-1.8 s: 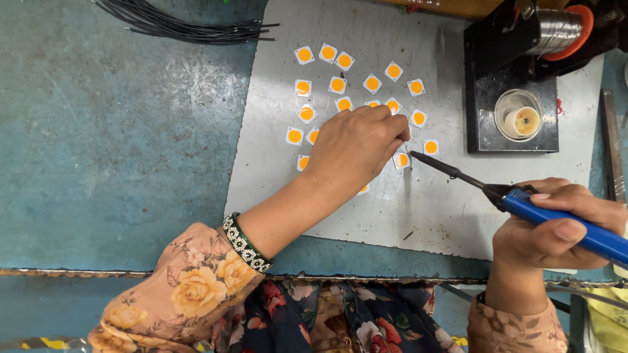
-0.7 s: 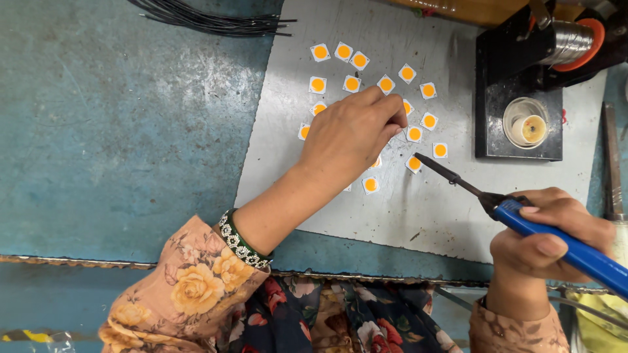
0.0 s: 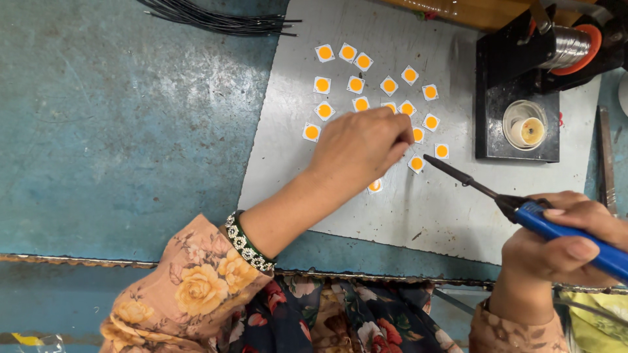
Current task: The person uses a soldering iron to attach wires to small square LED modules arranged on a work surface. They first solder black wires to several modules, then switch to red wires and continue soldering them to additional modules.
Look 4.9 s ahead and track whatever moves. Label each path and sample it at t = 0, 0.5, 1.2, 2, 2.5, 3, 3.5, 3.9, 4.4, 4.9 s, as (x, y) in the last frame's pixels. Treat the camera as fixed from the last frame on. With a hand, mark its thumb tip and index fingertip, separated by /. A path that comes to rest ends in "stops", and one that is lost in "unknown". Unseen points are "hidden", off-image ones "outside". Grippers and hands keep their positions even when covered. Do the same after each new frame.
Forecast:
blue-handled soldering iron: (528, 214) (526, 227) (518, 228) (519, 227) (530, 229) (578, 186) (548, 159) (518, 161) (508, 162) (497, 171)
short piece of solder wire: (414, 149) hidden hidden hidden (400, 105) (264, 66) hidden hidden hidden hidden
left hand: (403, 144)/(403, 140) (415, 163)/(408, 155) (413, 162)/(407, 157) (405, 122)/(404, 117) (396, 107)/(399, 94) (252, 67)/(253, 60) (382, 122)/(383, 115) (374, 119)/(375, 115) (377, 120)/(377, 114) (380, 123)/(380, 115)
right hand: (587, 242)/(568, 219) (579, 257)/(574, 231) (567, 250)/(563, 227) (573, 247)/(565, 225) (595, 250)/(578, 231) outside/(595, 230) (608, 188)/(564, 174) (588, 183)/(543, 163) (568, 178)/(536, 157) (556, 191)/(530, 166)

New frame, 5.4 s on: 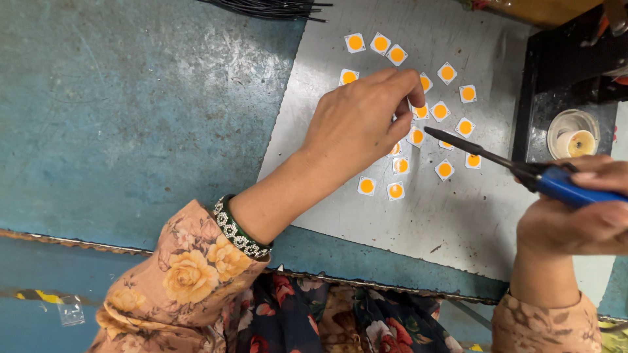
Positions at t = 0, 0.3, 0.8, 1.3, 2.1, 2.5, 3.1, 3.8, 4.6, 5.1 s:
blue-handled soldering iron: (548, 180) (526, 181) (519, 187) (543, 184) (533, 180) (536, 178) (539, 177) (563, 175) (548, 188) (546, 195)
short piece of solder wire: (412, 107) (411, 103) (410, 105) (415, 106) (415, 112) (417, 109) (416, 112) (414, 93) hidden hidden
left hand: (406, 113)/(411, 103) (405, 106)/(406, 95) (402, 103)/(404, 94) (404, 105)/(405, 96) (411, 113)/(414, 95) (409, 105)/(414, 94) (413, 109)/(416, 94) (407, 99)/(412, 82) (406, 133)/(412, 118) (407, 134)/(411, 125)
right hand: (614, 219)/(579, 184) (584, 211)/(560, 178) (563, 208)/(553, 181) (587, 209)/(579, 187) (594, 213)/(560, 182) unknown

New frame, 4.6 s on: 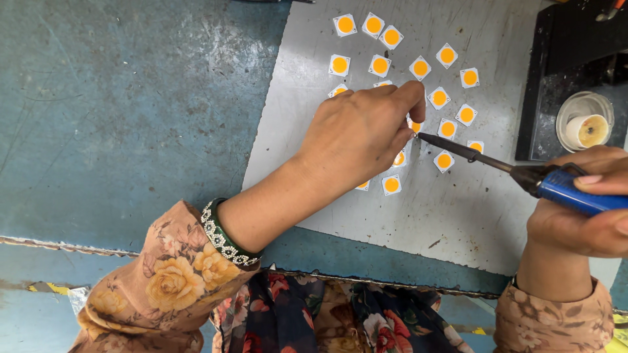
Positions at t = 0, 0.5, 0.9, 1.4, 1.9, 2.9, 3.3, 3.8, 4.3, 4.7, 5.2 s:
blue-handled soldering iron: (549, 183) (547, 190) (542, 191) (548, 190) (547, 190) (544, 193) (540, 193) (557, 193) (580, 180) (578, 145) (581, 147)
short piece of solder wire: hidden hidden hidden hidden hidden hidden (412, 104) (409, 87) hidden hidden hidden
left hand: (405, 128)/(411, 113) (406, 130)/(410, 120) (407, 129)/(409, 122) (410, 126)/(409, 122) (402, 129)/(420, 108) (407, 126)/(420, 102) (412, 113)/(413, 90) (403, 87)/(401, 70) (376, 33)/(376, 23) outside outside
right hand: (625, 222)/(583, 185) (622, 234)/(581, 191) (611, 237)/(575, 192) (621, 234)/(582, 192) (621, 226)/(582, 193) (615, 239)/(576, 195) (610, 240)/(573, 197) (624, 239)/(578, 199) outside/(583, 205) outside/(586, 201) outside/(589, 198)

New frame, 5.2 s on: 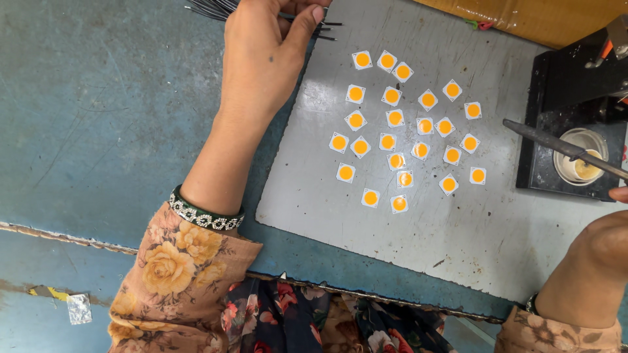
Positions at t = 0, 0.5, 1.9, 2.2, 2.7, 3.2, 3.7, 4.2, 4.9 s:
blue-handled soldering iron: (594, 161) (594, 160) (593, 157) outside outside outside outside outside outside
left hand: (317, 6)/(314, 4) (317, 4)/(312, 2) outside (370, 42)/(379, 35) (494, 40)/(500, 41) outside (312, 45)/outside outside outside
right hand: outside/(607, 214) outside/(610, 208) outside/(620, 195) outside outside outside outside outside outside

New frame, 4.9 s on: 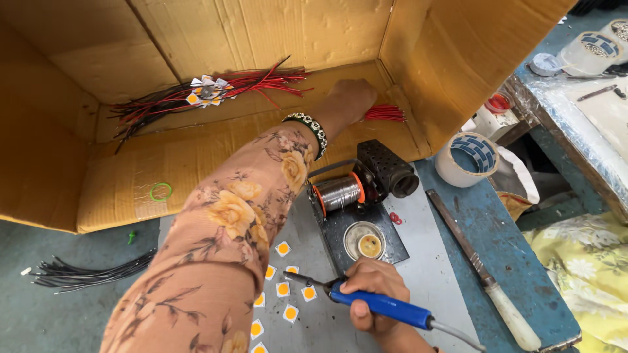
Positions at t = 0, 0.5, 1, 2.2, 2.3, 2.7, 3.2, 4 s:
blue-handled soldering iron: (358, 299) (367, 304) (371, 305) (377, 280) (378, 276) (374, 246) (387, 241) hidden
bundle of red wires: (378, 113) (381, 106) (365, 114) (143, 268) (108, 317) outside outside outside
left hand: (360, 121)/(362, 104) (360, 123)/(357, 113) (357, 123)/(352, 109) (162, 278)/(155, 257) (122, 331)/(114, 311) outside outside outside
right hand: (354, 301)/(350, 282) (363, 306)/(359, 289) (364, 305)/(361, 289) (376, 280)/(374, 261) (378, 279)/(375, 260) (398, 243)/(383, 246) (413, 240)/(394, 247) unknown

